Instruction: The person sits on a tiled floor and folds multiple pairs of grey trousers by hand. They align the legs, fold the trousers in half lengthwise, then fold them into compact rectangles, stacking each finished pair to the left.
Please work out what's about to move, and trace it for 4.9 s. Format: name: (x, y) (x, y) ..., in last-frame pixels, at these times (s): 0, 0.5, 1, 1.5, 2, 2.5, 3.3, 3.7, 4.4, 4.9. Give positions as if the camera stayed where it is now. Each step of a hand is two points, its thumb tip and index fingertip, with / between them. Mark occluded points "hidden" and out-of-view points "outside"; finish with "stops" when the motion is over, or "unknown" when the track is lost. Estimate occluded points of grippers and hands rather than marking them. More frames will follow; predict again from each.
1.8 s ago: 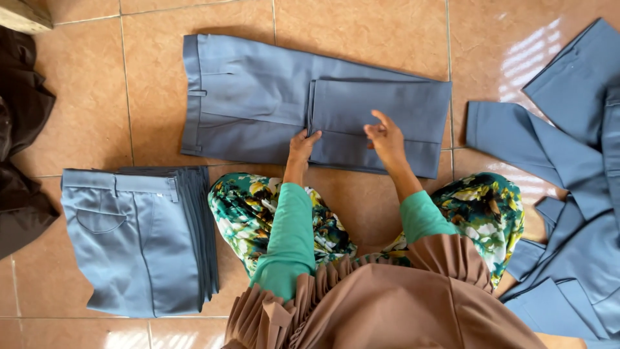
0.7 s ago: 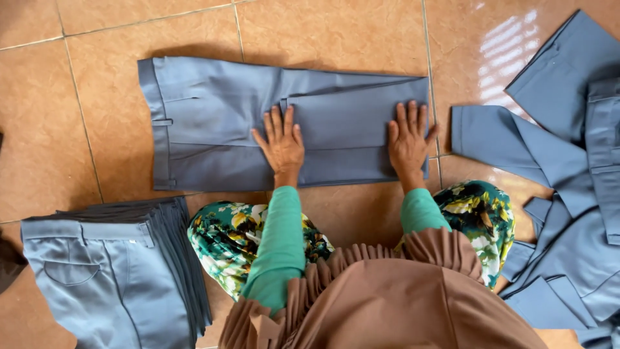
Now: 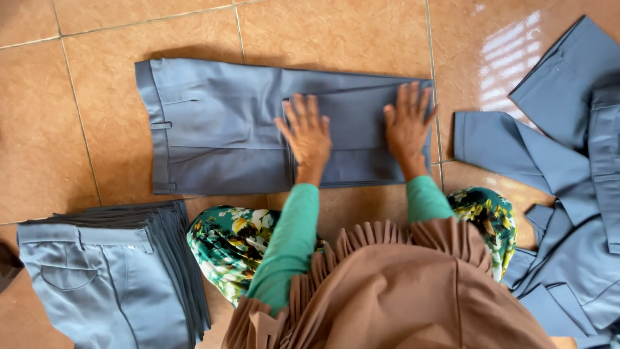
grey-blue trousers: (287, 128) (287, 128) (313, 138) (350, 145) (339, 143) (335, 142) (335, 142) (335, 142) (338, 141) (344, 158)
left hand: (328, 118)/(316, 97) (318, 152)/(306, 132) (340, 186)/(320, 159) (351, 165)/(353, 156) (293, 174)/(284, 165) (333, 171)/(325, 152) (289, 124)/(276, 105) (309, 122)/(299, 101) (289, 168)/(263, 161) (302, 168)/(283, 166)
right hand: (383, 108)/(398, 86) (416, 132)/(432, 114) (438, 162)/(442, 141) (336, 159)/(352, 126) (373, 168)/(385, 148) (341, 172)/(342, 152) (376, 108)/(387, 86) (375, 104)/(386, 80) (353, 188)/(368, 159) (346, 217)/(354, 173)

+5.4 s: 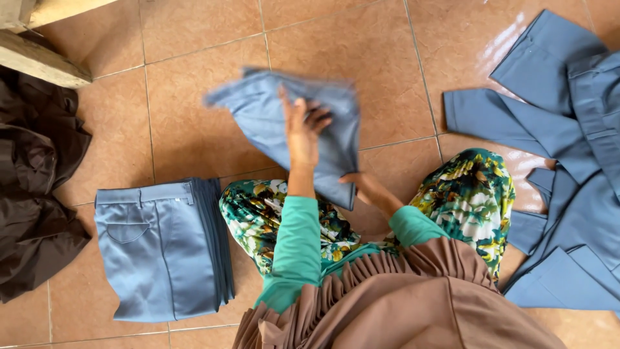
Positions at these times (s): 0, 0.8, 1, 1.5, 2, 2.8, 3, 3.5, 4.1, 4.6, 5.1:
grey-blue trousers: (295, 126) (327, 129) (318, 141) (198, 154) (149, 258) stops
left hand: (302, 103)/(288, 98) (343, 168)/(332, 166) (323, 174)/(313, 172) (156, 218)/(151, 200) (175, 312)/(164, 317) (152, 282)/(117, 293) (159, 236)/(130, 240) (171, 226)/(143, 228) (226, 171)/(201, 160) (333, 134)/(320, 113) (496, 133)/(503, 110)
right hand: (338, 181)/(344, 161) (353, 140)/(363, 139) (361, 112)/(372, 109) (229, 74)/(231, 63) (172, 212)/(176, 190) (155, 210)/(137, 196) (152, 230)/(137, 213) (164, 224)/(149, 208) (233, 160)/(225, 140) (346, 127)/(355, 106) (512, 142)/(536, 127)

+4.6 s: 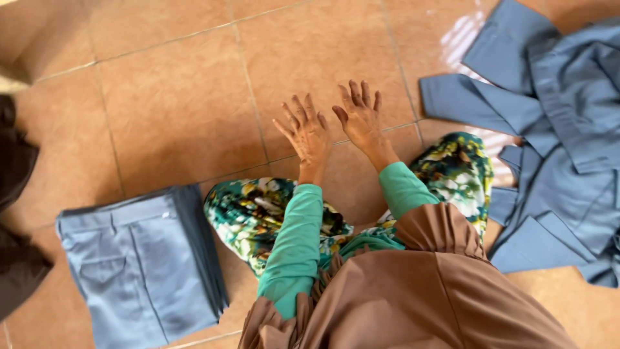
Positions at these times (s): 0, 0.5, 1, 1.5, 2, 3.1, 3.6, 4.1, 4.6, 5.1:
grey-blue trousers: (586, 97) (586, 97) (586, 97) outside outside (544, 132) (446, 118) (368, 97) (369, 98) (354, 110)
left hand: (320, 115)/(307, 95) (475, 105)/(481, 83) (519, 152)/(520, 139) (497, 129)/(473, 117) (456, 69)/(450, 66) (399, 100)/(400, 110) (265, 106)/(252, 111) (197, 158)/(214, 168) (287, 140)/(287, 136) (242, 168)/(252, 164)
right hand: (333, 108)/(341, 86) (489, 114)/(509, 98) (587, 162)/(591, 139) outside unknown

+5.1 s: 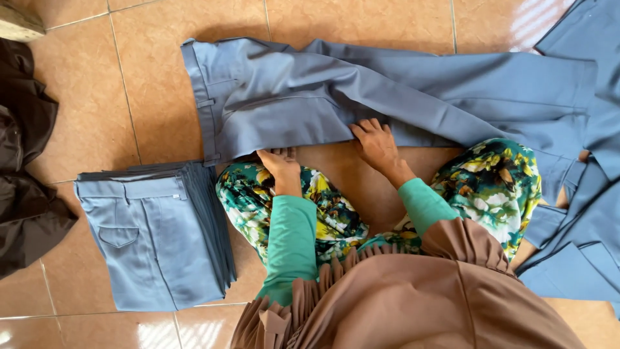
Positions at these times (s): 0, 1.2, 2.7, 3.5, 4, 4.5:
grey-blue trousers: (387, 97) (332, 99) (287, 94) (278, 86) (274, 97) (275, 100)
left hand: (257, 148)/(267, 142) (249, 115)/(249, 134) (246, 60)/(243, 44) (249, 105)/(247, 102) (249, 134)/(249, 130) (257, 138)/(255, 132)
right hand: (356, 139)/(352, 128) (373, 127)/(371, 119) (444, 56)/(441, 64) (402, 23)/(408, 2) (397, 113)/(405, 97) (393, 108)/(410, 103)

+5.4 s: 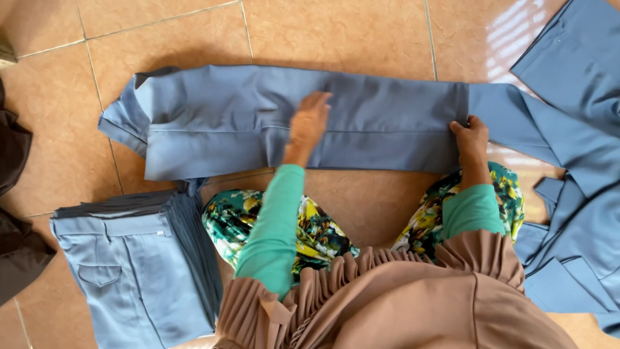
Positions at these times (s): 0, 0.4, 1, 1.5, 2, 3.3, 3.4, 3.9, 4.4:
grey-blue trousers: (291, 121) (318, 114) (320, 112) (311, 115) (311, 111) (334, 114) (325, 117) (319, 120) (319, 121)
left hand: (327, 105)/(330, 92) (369, 105)/(359, 83) (272, 148)/(281, 168) (223, 146)/(224, 155) (349, 130)/(347, 114) (424, 157)/(430, 153) (388, 136)/(395, 135) (336, 121)/(327, 109) (330, 133)/(318, 108)
right hand: (452, 119)/(460, 115) (491, 105)/(498, 100) (350, 143)/(353, 120) (352, 156)/(357, 130) (382, 118)/(386, 98) (458, 50)/(463, 41) (393, 84)/(398, 65) (400, 115)/(409, 96) (380, 119)/(381, 100)

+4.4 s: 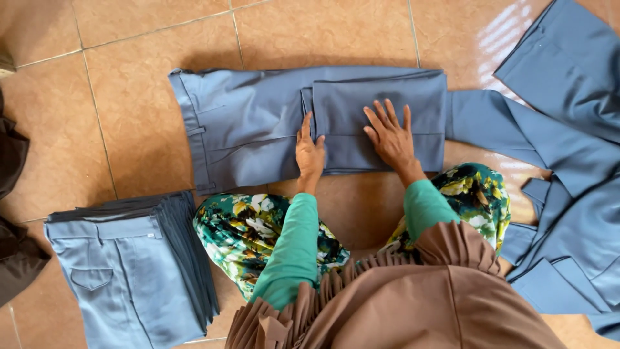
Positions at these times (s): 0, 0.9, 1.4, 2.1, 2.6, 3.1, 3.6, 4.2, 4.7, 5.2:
grey-blue trousers: (310, 126) (320, 119) (320, 117) (326, 118) (297, 136) (310, 129) (302, 134) (286, 134) (284, 132) (288, 129)
left hand: (321, 138)/(309, 114) (320, 134)/(311, 125) (216, 179)/(201, 168) (228, 161)/(210, 165) (174, 171)/(154, 165) (186, 172)/(178, 168) (144, 93)/(145, 96) (287, 117)/(279, 113) (279, 123)/(274, 122) (285, 124)/(278, 123)
right hand: (370, 124)/(371, 105) (428, 75)/(445, 79) (251, 172)/(238, 156) (264, 107)/(270, 103) (199, 174)/(191, 147) (309, 129)/(313, 109) (325, 113)/(328, 93) (362, 83)/(361, 78) (397, 66)/(394, 75) (406, 73)/(409, 71)

